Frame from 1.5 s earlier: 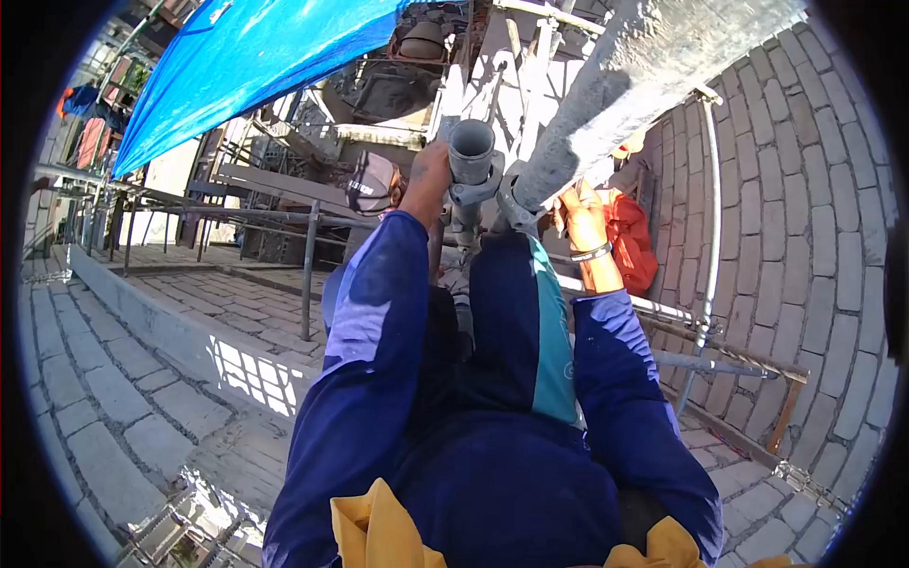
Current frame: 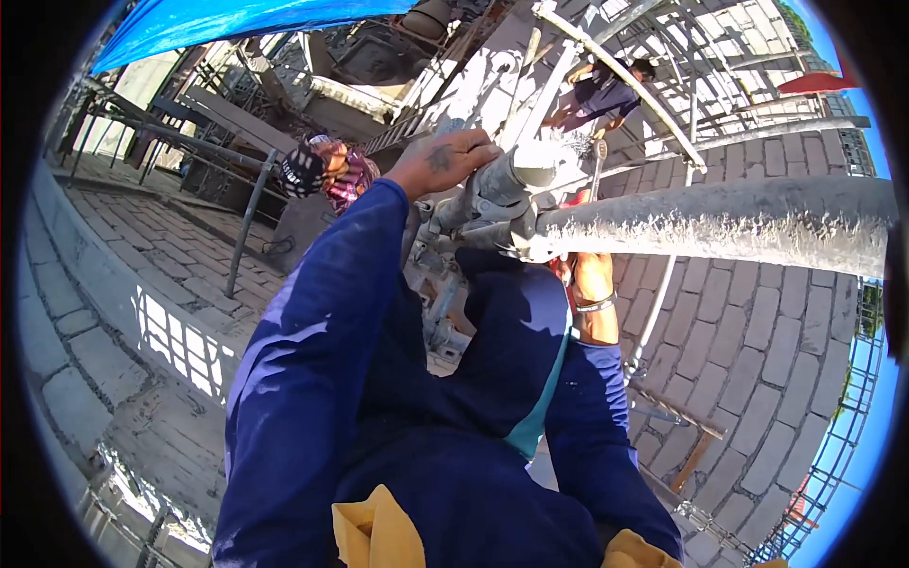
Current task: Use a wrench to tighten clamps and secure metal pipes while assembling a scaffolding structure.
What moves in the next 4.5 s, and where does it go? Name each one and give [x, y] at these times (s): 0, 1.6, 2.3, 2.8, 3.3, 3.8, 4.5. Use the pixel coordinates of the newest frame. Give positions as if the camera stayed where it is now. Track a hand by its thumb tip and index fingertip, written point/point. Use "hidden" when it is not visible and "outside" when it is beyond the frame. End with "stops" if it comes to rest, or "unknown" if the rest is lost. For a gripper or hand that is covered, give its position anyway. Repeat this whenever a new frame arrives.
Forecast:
metal ring wrench: hidden [565, 164] [559, 168] [571, 184] [566, 182] [551, 265] [545, 279]
left hand: [490, 151]/[486, 156] [436, 137]/[451, 129] [407, 124]/[416, 112] [408, 120]/[423, 110] [425, 133]/[434, 122] [464, 167]/[464, 136] [444, 127]/[468, 134]
right hand: [576, 226]/[566, 218] [543, 190]/[522, 200] [544, 195]/[524, 201] [549, 203]/[537, 208] [554, 207]/[535, 219] [542, 303]/[540, 296] [534, 311]/[535, 289]

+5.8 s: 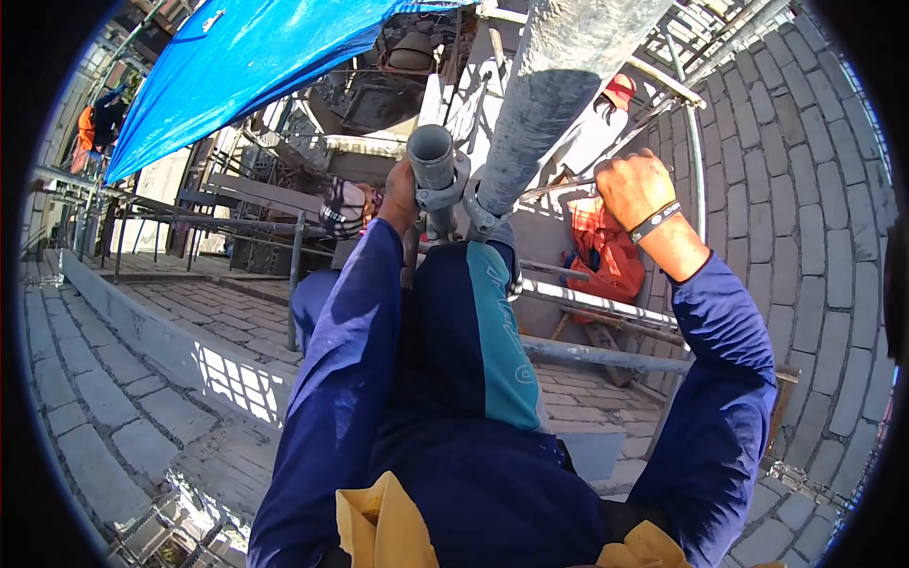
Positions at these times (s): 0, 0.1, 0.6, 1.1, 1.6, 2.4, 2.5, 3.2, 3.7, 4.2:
metal ring wrench: [565, 186] [559, 233] [558, 186] [536, 179] hidden hidden hidden hidden hidden hidden
left hand: [416, 148]/[440, 147] [416, 148]/[438, 147] [414, 147]/[437, 147] [479, 239]/[437, 200] [561, 134]/[541, 72] [566, 143]/[539, 79] [567, 144]/[543, 86] [577, 140]/[518, 50] [573, 152]/[525, 50] [566, 157]/[542, 85]
right hand: [607, 180]/[612, 185] [608, 224]/[610, 227] [546, 197]/[534, 219] [521, 175]/[517, 191] [520, 185]/[515, 188] [500, 209]/[495, 225] [503, 210]/[502, 223] [503, 215]/[502, 218] [502, 206]/[497, 213] [469, 190]/[474, 185]

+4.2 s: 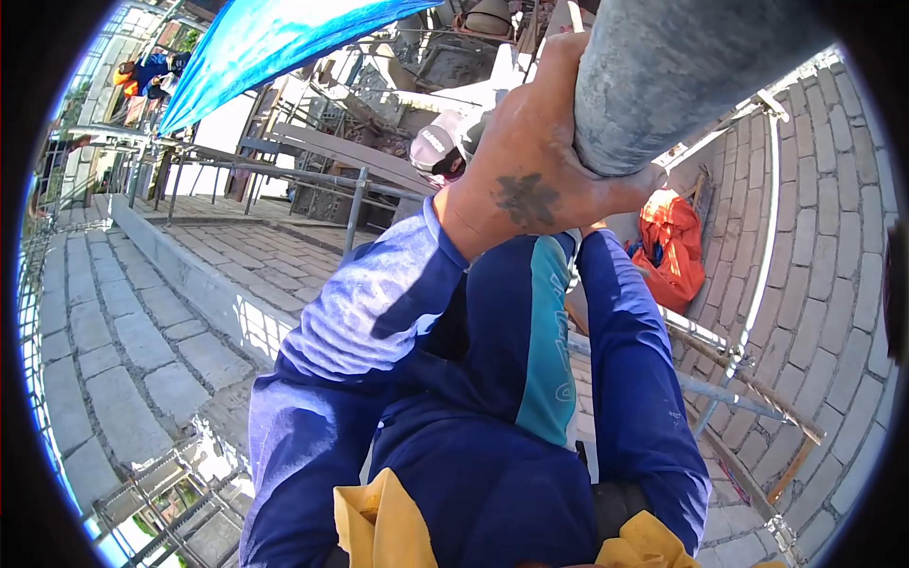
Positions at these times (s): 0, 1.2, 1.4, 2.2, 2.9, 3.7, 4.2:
left hand: [643, 176]/[625, 83] [482, 192]/[495, 198] [475, 190]/[487, 197] [515, 181]/[513, 183] [505, 173]/[503, 177] [509, 161]/[520, 170] [418, 125]/[465, 120]
right hand: [536, 170]/[542, 165] [567, 221]/[578, 207] [569, 225]/[579, 212] [597, 205]/[590, 213] [578, 218]/[566, 226] [575, 227]/[567, 231] [589, 190]/[576, 209]

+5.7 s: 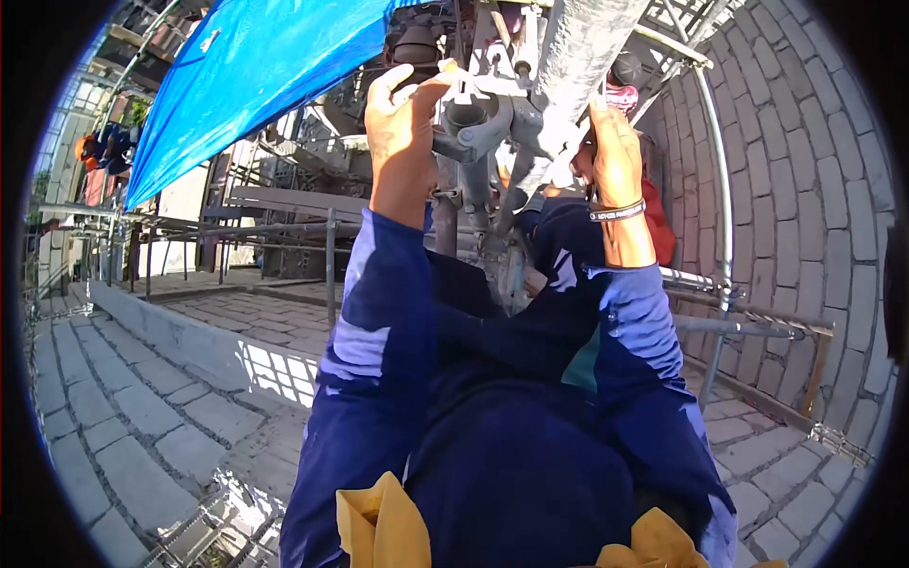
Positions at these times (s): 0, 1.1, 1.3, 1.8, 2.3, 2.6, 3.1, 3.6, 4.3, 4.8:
metal ring wrench: hidden [802, 352] [767, 391] [758, 317] [710, 180] [731, 229] [740, 255] [482, 274] [452, 261] [465, 257]
silver swivel scaffold clamp: hidden hidden hidden hidden [314, 270] [382, 225] [355, 231] [376, 337] [449, 328] [438, 329]
grey weathered scaffold clamp: [494, 125] [734, 354] [733, 364] hidden hidden hidden hidden hidden hidden hidden
left hand: [444, 88]/[420, 69] [559, 314]/[581, 264] [581, 355]/[603, 320] [565, 489]/[614, 355] [291, 211]/[296, 195] [403, 224]/[365, 233] [351, 244]/[343, 243] [355, 352]/[332, 284] [455, 347]/[421, 285] [450, 354]/[412, 323]
right hand: [599, 102]/[586, 123] [770, 358]/[789, 358] [748, 390]/[756, 400] [747, 296]/[731, 288] [704, 175]/[680, 171] [731, 219]/[711, 218] [716, 264]/[687, 260] [475, 314]/[464, 303] [447, 298]/[456, 295] [459, 281]/[466, 290]

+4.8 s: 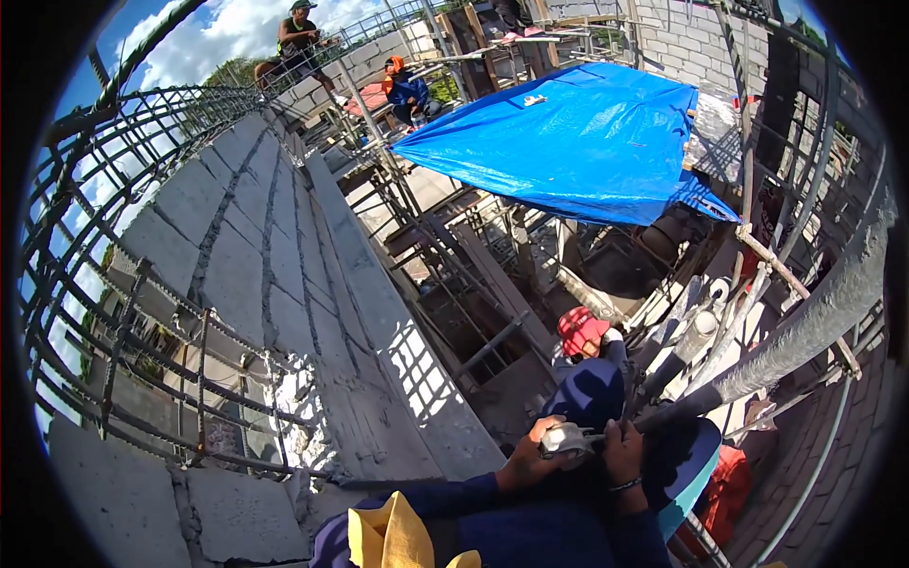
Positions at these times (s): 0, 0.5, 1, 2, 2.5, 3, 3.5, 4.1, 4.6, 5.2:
metal ring wrench: [626, 412] [623, 407] [646, 406] [626, 394] [651, 387] [569, 449] [660, 416] [658, 432] [688, 419] [654, 423]
silver swivel scaffold clamp: [568, 442] [577, 432] [560, 397] [575, 360] [596, 375] [599, 378] [616, 412] [616, 428] [634, 427] [599, 436]
left hand: [571, 458]/[565, 421] [582, 441]/[577, 410] [541, 358]/[555, 356] [543, 326]/[557, 328] [573, 370]/[590, 366] [580, 374]/[609, 377] [593, 407]/[606, 395] [596, 387]/[608, 409] [585, 384]/[581, 358] [594, 402]/[597, 371]
right hand: [611, 423]/[607, 433] [613, 424]/[610, 434] [630, 424]/[625, 423] [602, 410]/[599, 404] [628, 392]/[624, 391] [584, 427]/[597, 401] [630, 419]/[639, 401] [643, 463]/[635, 438] [671, 442]/[648, 425] [636, 445]/[609, 442]

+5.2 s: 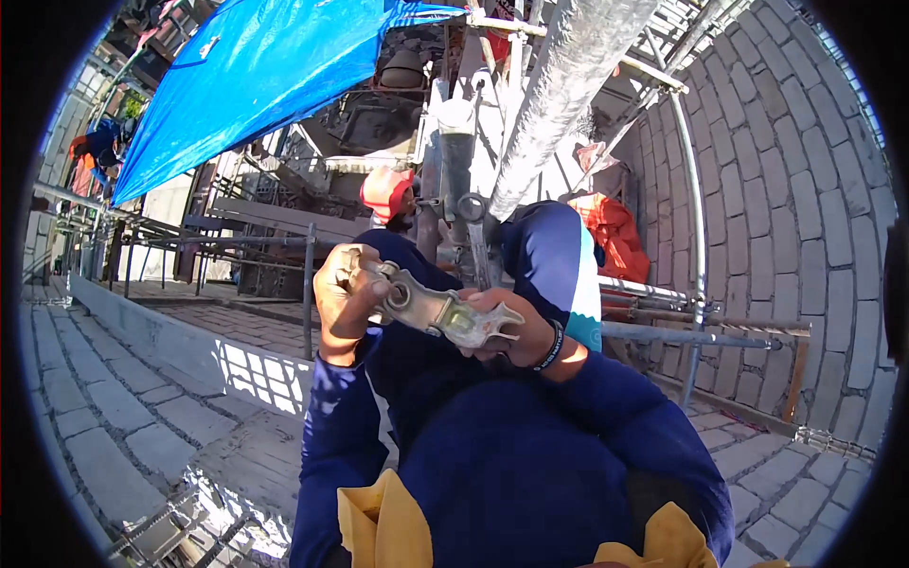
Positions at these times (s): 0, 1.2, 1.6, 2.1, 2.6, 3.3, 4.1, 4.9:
metal ring wrench: [479, 256] [572, 217] [586, 227] [615, 226] [598, 165] [595, 198] [571, 197] [595, 224]
silver swivel scaffold clamp: [433, 308] [460, 273] [486, 275] [477, 234] [508, 132] [502, 146] [493, 163] [511, 186]
left hand: [389, 290]/[370, 251] [420, 287]/[408, 228] [471, 327]/[477, 301] [473, 257]/[483, 224] [487, 139]/[461, 112] [458, 145]/[475, 110] [461, 170]/[417, 108] [464, 124]/[484, 130]
right hand: [478, 292]/[446, 310] [522, 233]/[511, 244] [523, 245]/[513, 249] [559, 235]/[553, 227] [557, 176]/[551, 180] [552, 195]/[534, 204] [543, 197]/[543, 203] [575, 219]/[571, 215]

